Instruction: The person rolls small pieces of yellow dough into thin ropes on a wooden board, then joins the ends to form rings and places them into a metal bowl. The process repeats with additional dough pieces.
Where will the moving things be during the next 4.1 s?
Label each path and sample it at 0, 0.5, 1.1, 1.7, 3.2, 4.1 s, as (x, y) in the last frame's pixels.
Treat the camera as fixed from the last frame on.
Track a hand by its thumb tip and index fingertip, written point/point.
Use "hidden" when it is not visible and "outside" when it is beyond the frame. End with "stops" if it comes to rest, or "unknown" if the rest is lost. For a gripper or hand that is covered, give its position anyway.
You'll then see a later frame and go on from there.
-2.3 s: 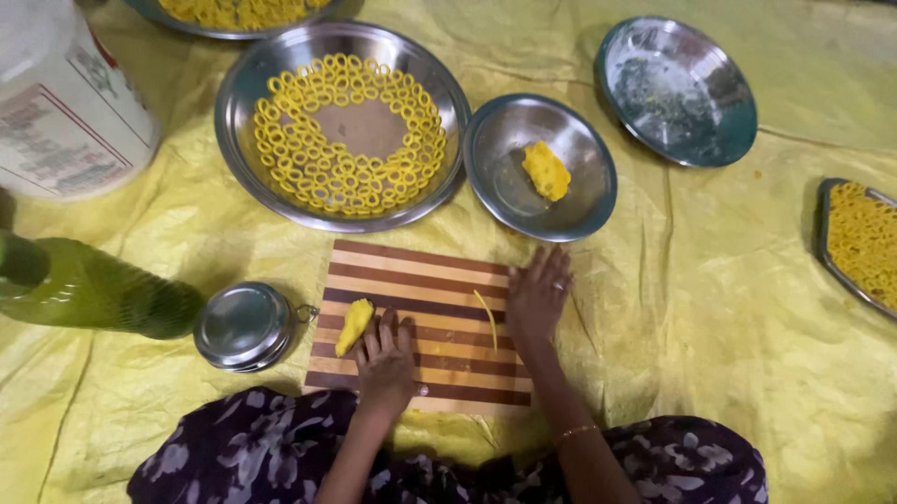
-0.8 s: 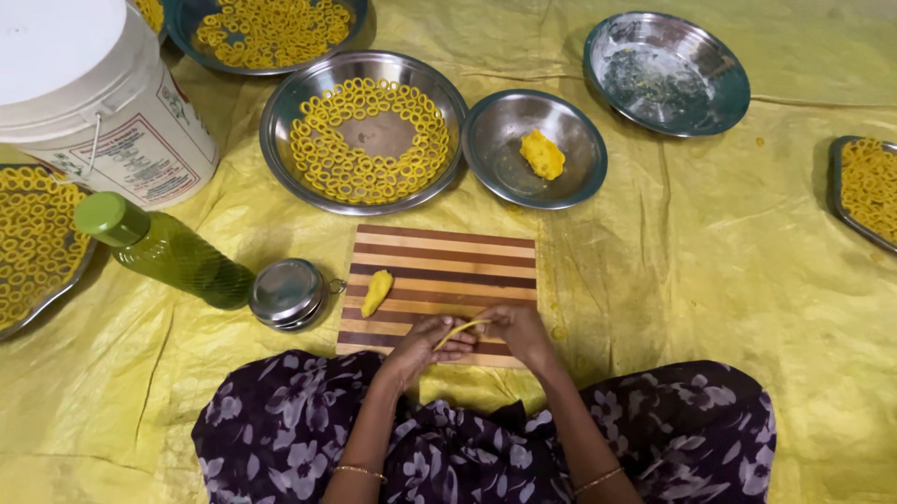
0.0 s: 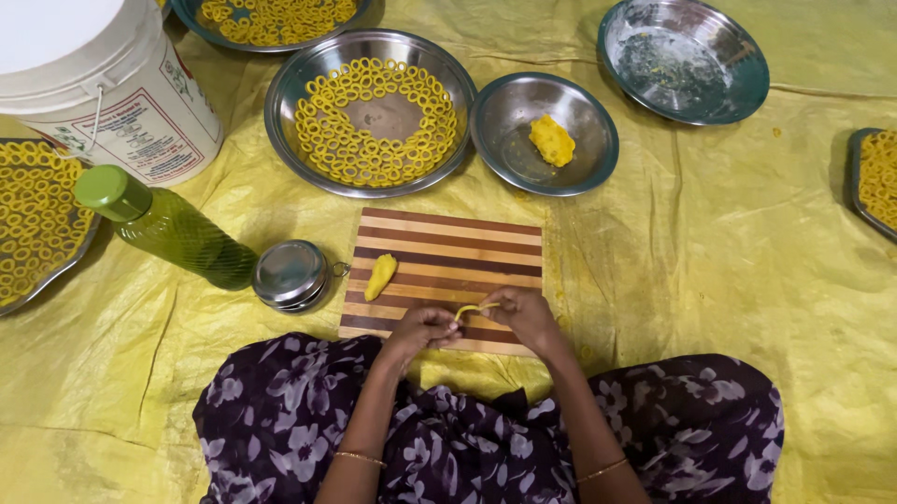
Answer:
small yellow dough piece: (471, 308) (464, 311) (468, 309) (457, 303) (450, 308) hidden
left hand: (454, 324)/(459, 323) (459, 317)/(462, 310) (466, 318)/(465, 306) (449, 302)/(455, 301) (452, 294)/(454, 305) (452, 314)/(452, 305)
right hand: (487, 314)/(484, 308) (476, 319)/(472, 317) (478, 312)/(474, 313) (491, 308)/(492, 300) (485, 308)/(486, 306) (465, 319)/(456, 304)

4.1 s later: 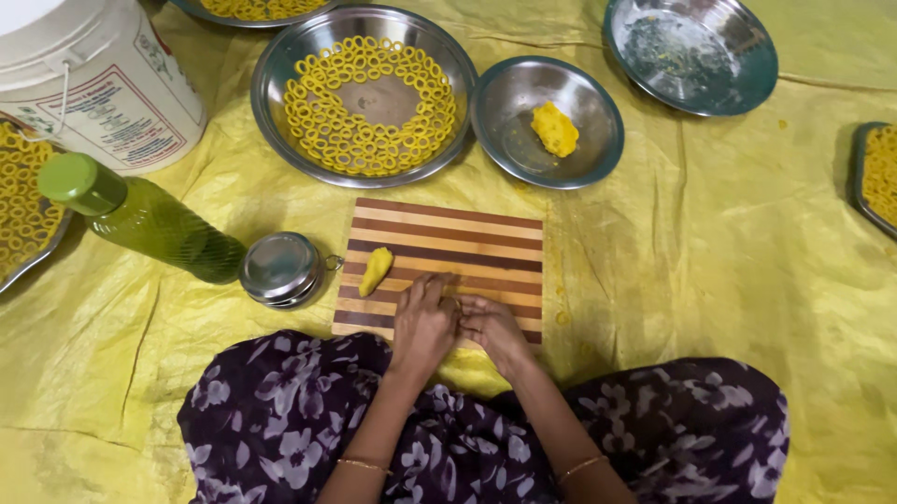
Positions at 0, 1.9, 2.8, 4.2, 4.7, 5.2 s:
oblong yellow dough lump: (376, 270) (391, 250) (456, 341) (380, 264) (376, 251) (377, 264)
small yellow dough piece: hidden hidden hidden (481, 321) (510, 306) (511, 301)
left hand: (451, 313)/(451, 305) (404, 264)/(379, 237) (474, 340)/(474, 308) (387, 272)/(383, 255) (391, 269)/(396, 258) (428, 292)/(434, 257)
right hand: (463, 318)/(454, 301) (509, 231)/(498, 230) (481, 345)/(470, 326) (491, 323)/(488, 315) (515, 303)/(516, 295) (516, 239)/(538, 217)

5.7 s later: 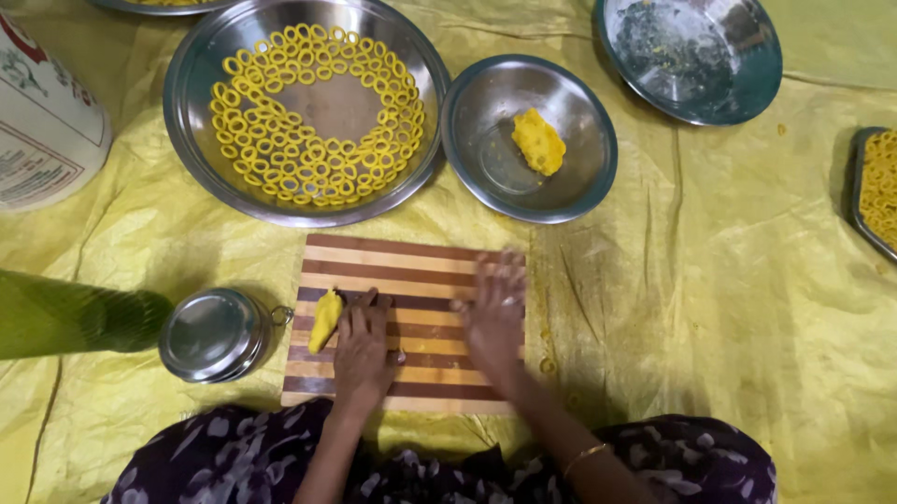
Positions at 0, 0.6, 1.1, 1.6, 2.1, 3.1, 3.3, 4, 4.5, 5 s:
small yellow dough piece: hidden hidden hidden (476, 381) hidden hidden (485, 334) hidden hidden hidden
right hand: (450, 300)/(480, 261) (421, 328)/(440, 286) (461, 300)/(485, 263) (414, 332)/(428, 289) (423, 327)/(437, 285) (414, 339)/(427, 296) (480, 277)/(502, 241) (443, 305)/(465, 265) (449, 301)/(471, 261) (449, 295)/(475, 255)

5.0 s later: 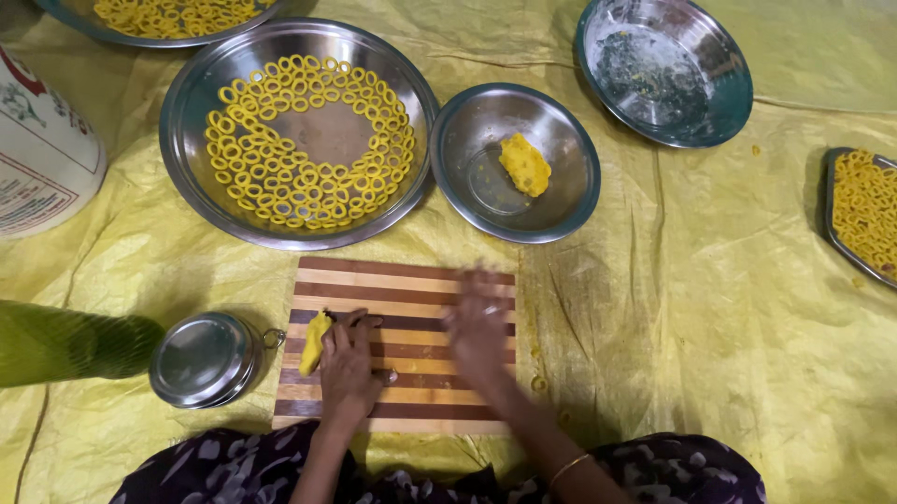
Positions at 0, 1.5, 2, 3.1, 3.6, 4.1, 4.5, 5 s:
small yellow dough piece: hidden (451, 420) (460, 409) (439, 406) (442, 403) (433, 405) (422, 403) (421, 403)
left hand: (394, 377)/(372, 321) (419, 416)/(441, 416) (420, 434)/(428, 429) (428, 416)/(433, 402) (427, 424)/(433, 407) (422, 412)/(428, 400) (410, 396)/(417, 396) (413, 400)/(413, 392)
right hand: (437, 309)/(463, 268) (476, 412)/(471, 405) (467, 418)/(465, 404) (448, 409)/(447, 396) (450, 398)/(449, 382) (484, 395)/(461, 377) (436, 402)/(424, 392) (435, 411)/(430, 399)

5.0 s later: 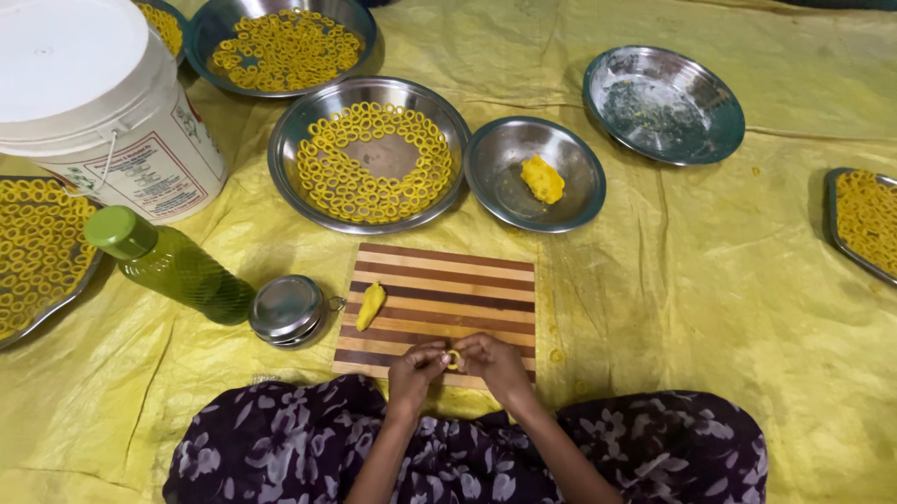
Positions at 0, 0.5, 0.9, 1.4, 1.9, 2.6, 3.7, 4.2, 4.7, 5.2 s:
oblong yellow dough lump: (370, 305) (370, 305) (370, 305) (370, 305) (370, 305) (370, 305) (370, 322) (475, 380) (456, 399) (454, 397)
small yellow dough piece: (453, 360) (452, 353) (452, 341) (455, 339) (451, 327) (383, 163) hidden hidden hidden hidden
left hand: (446, 359)/(446, 355) (447, 354)/(446, 347) (448, 346)/(448, 342) (447, 342)/(447, 338) (444, 331)/(444, 323) (442, 313)/(444, 307) (457, 344)/(464, 332) (470, 375)/(473, 364) (468, 399)/(469, 382) (463, 399)/(465, 384)
right hand: (463, 362)/(459, 354) (462, 358)/(458, 343) (461, 348)/(460, 333) (462, 344)/(462, 326) (458, 333)/(458, 321) (396, 165)/(386, 159) (388, 320)/(380, 301) (483, 385)/(483, 362) (473, 410)/(461, 375) (470, 399)/(465, 381)

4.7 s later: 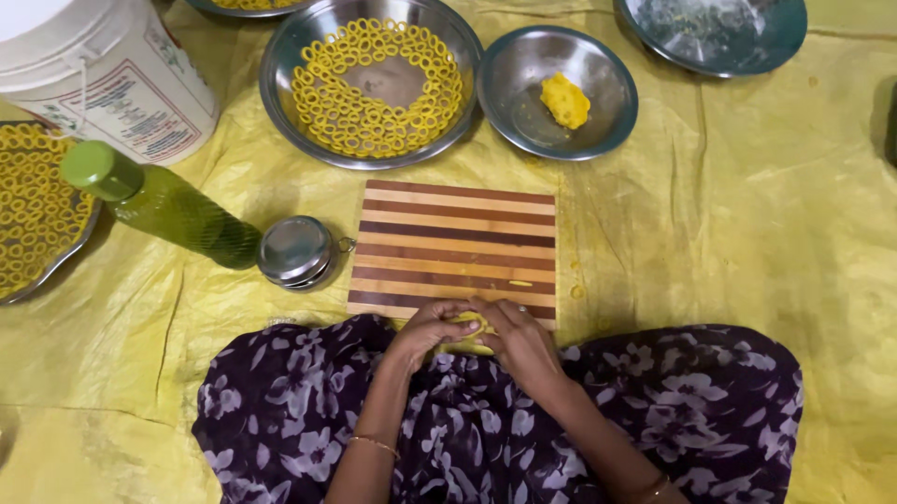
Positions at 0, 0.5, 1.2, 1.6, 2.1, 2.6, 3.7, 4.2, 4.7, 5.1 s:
oblong yellow dough lump: (467, 328) (465, 325) (463, 306) (394, 250) (395, 245) (390, 243) (390, 251) stops
small yellow dough piece: hidden hidden hidden (540, 256) (520, 278) (529, 268) (519, 279) stops
left hand: (479, 327)/(480, 311) (473, 328)/(475, 313) (475, 309)/(474, 299) (408, 262)/(403, 242) (392, 251)/(392, 234) (389, 258)/(385, 226) (498, 288)/(471, 249) (498, 269)/(472, 233) (481, 275)/(455, 238) (486, 302)/(464, 263)
right hand: (483, 337)/(471, 304) (481, 328)/(475, 310) (485, 306)/(479, 296) (544, 261)/(541, 243) (521, 285)/(526, 273) (528, 271)/(528, 262) (533, 290)/(530, 261) (533, 294)/(529, 262) (520, 285)/(521, 264) (516, 291)/(523, 263)

